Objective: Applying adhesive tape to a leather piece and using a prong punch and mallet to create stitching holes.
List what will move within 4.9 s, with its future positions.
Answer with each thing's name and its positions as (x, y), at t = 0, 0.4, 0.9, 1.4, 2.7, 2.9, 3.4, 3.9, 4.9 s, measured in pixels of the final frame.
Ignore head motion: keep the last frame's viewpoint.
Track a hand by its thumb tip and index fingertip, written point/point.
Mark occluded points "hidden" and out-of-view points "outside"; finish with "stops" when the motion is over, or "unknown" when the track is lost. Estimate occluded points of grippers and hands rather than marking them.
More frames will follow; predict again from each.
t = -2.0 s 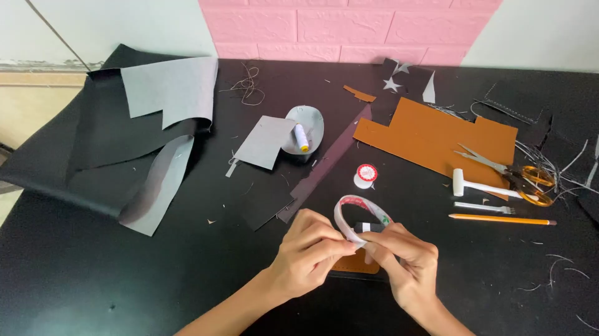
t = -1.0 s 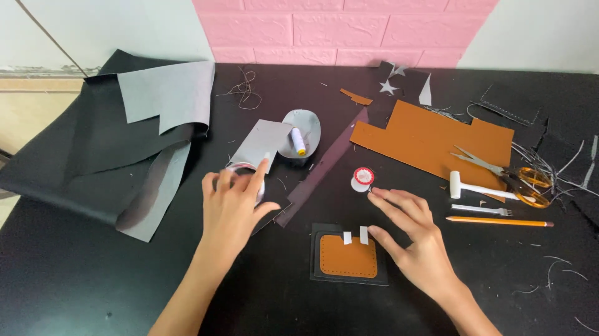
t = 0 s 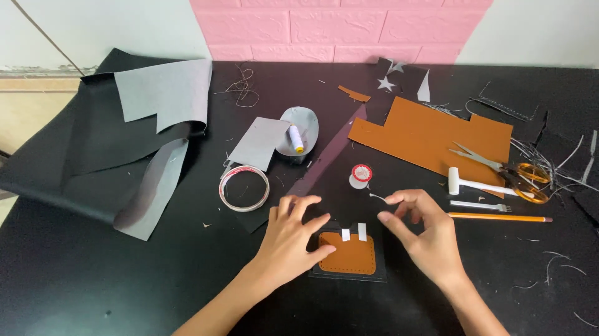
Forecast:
brown and black leather card holder: (347, 252) (353, 254) (338, 245) (326, 251) (331, 253) (330, 254) (324, 252) (323, 252) (319, 244)
small white tape strip: (377, 197) (359, 240) (371, 212) (361, 233) (352, 237) (349, 237) (345, 235) (346, 236) (344, 225)
left hand: (332, 248)/(327, 219) (342, 250)/(338, 226) (335, 230)/(334, 220) (339, 230)/(334, 226) (346, 238)/(344, 234) (348, 239)/(345, 231) (342, 235)/(340, 227) (341, 236)/(336, 212) (336, 227)/(328, 209)
right hand: (383, 216)/(389, 202) (359, 246)/(366, 192) (374, 219)/(373, 216) (364, 234)/(368, 237) (355, 236)/(377, 222) (354, 238)/(376, 225) (349, 236)/(348, 241) (352, 233)/(348, 246) (357, 232)/(353, 221)

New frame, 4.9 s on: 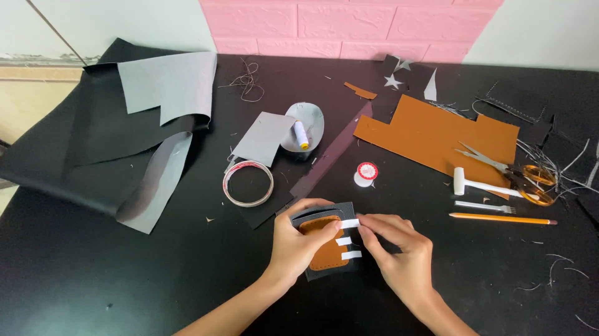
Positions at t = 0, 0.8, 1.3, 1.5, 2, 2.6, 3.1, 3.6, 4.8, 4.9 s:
brown and black leather card holder: (327, 242) (330, 247) (340, 234) (354, 234) (348, 237) (347, 238) (358, 238) (359, 237) (350, 240) (350, 240)
small white tape strip: (349, 223) (351, 231) (340, 206) (334, 214) (328, 217) (328, 214) hidden hidden (330, 220) (330, 220)
metal prong punch: (485, 206) (485, 206) (485, 206) (485, 206) (485, 206) (485, 206) (485, 206) (485, 206) (420, 210) (419, 211)
left hand: (341, 224)/(334, 207) (347, 232)/(341, 212) (336, 219)/(327, 203) (339, 231)/(336, 209) (326, 229)/(328, 216) (321, 227)/(327, 222) (346, 254)/(354, 230) (348, 262)/(352, 236) (303, 226)/(304, 228) (302, 232)/(303, 235)
right hand: (362, 231)/(358, 219) (358, 231)/(356, 233) (360, 235)/(359, 216) (374, 217)/(378, 196) (376, 234)/(374, 211) (358, 251)/(357, 240) (401, 251)/(397, 229) (489, 208)/(487, 205) (417, 215)/(415, 203) (416, 216)/(413, 205)

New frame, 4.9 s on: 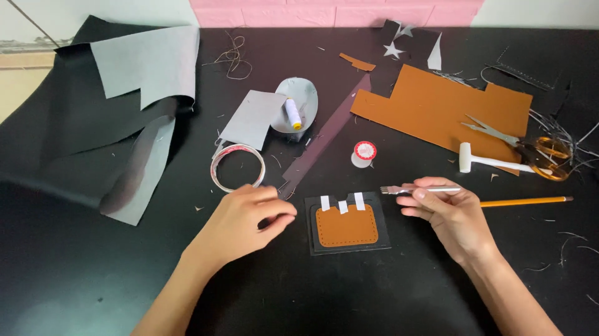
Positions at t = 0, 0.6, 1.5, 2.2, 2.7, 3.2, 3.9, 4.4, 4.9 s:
brown and black leather card holder: (347, 223) (347, 223) (344, 223) (345, 234) (336, 237) (355, 217) (365, 210) (359, 211) (359, 211)
small white tape strip: (325, 203) (325, 203) (327, 200) (323, 217) (322, 213) (369, 192) (386, 195) (379, 192) (379, 192)
metal prong punch: (421, 189) (408, 197) (412, 207) (409, 208) (406, 213) (402, 215) (388, 216) stops
left hand: (294, 218)/(295, 221) (306, 249)/(314, 244) (360, 290)/(359, 251) (367, 292)/(374, 254) (347, 258)/(360, 262) (350, 264)/(346, 251) (334, 242)/(356, 234) (338, 253)/(359, 240) (339, 248)/(360, 241)
right hand: (417, 195)/(414, 183) (405, 200)/(399, 199) (405, 214)/(401, 211) (394, 221)/(395, 216) (391, 226)/(394, 223) (390, 228)/(387, 220) (376, 232)/(378, 231) (378, 236)/(378, 235) (379, 235)/(382, 237)

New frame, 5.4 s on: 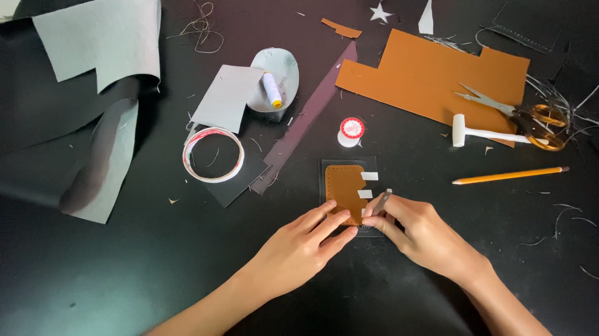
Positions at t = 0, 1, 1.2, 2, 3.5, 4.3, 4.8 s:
metal prong punch: (379, 206) (380, 208) (380, 208) (381, 210) (380, 219) (380, 215) (381, 213)

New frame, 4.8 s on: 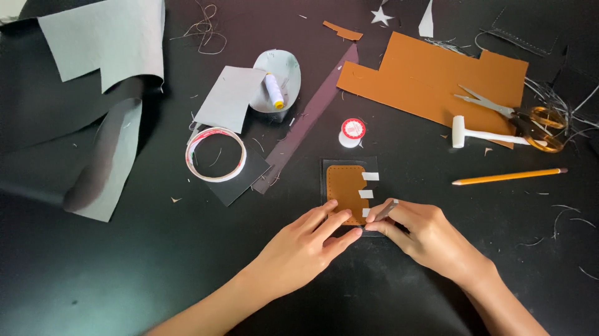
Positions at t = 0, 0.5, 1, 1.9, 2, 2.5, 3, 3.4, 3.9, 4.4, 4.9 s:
metal prong punch: (382, 214) (383, 214) (382, 216) (380, 219) (379, 219) (385, 220) (391, 221) (388, 212) (385, 208) (385, 211) (390, 202)
yellow pencil: (510, 176) (510, 176) (510, 176) (510, 176) (510, 176) (510, 176) (510, 176) (496, 163) (492, 171) stops
small white mallet: (480, 134) (480, 134) (480, 134) (480, 134) (480, 134) (480, 134) (480, 134) (480, 134) (480, 134) (492, 123) (385, 211)
left hand: (335, 239)/(356, 232) (336, 238)/(355, 231) (337, 235)/(354, 231) (333, 239)/(354, 231) (334, 241)/(355, 232) (400, 221)/(392, 218) (393, 230)/(386, 225) (387, 228)/(382, 219) (386, 224)/(379, 217) (387, 225)/(376, 220) (371, 228)/(373, 208)
right hand: (372, 230)/(370, 225) (375, 230)/(372, 226) (374, 231)/(371, 228) (371, 232)/(372, 231) (371, 234)/(373, 231) (378, 230)/(378, 228) (514, 171)/(509, 140) (523, 172)/(523, 165) (513, 152)/(511, 134) (482, 167)/(485, 148) (399, 212)/(391, 209)

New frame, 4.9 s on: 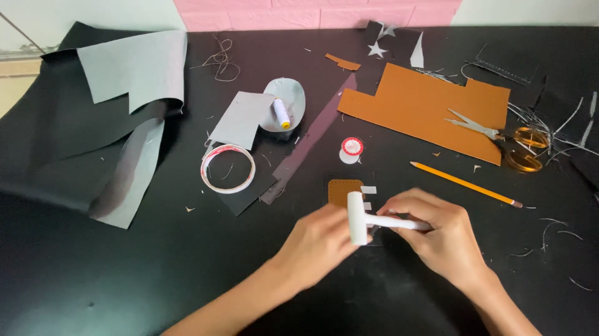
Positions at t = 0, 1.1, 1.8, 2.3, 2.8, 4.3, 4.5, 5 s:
small white mallet: (378, 220) (393, 228) (374, 244) (372, 235) (394, 232) (362, 231) (363, 230) (363, 224)
left hand: (366, 236)/(367, 218) (363, 273)/(360, 244) (350, 246)/(348, 235) (347, 242)/(352, 238) (353, 258)/(357, 238) (356, 261)/(356, 245) (355, 262)/(357, 243) (349, 256)/(357, 241)
right hand: (391, 222)/(383, 218) (396, 217)/(391, 215) (381, 225)/(379, 223) (380, 223)/(375, 220) (392, 220)/(387, 222) (369, 233)/(370, 228) (372, 235)/(371, 227) (371, 232)/(367, 224)

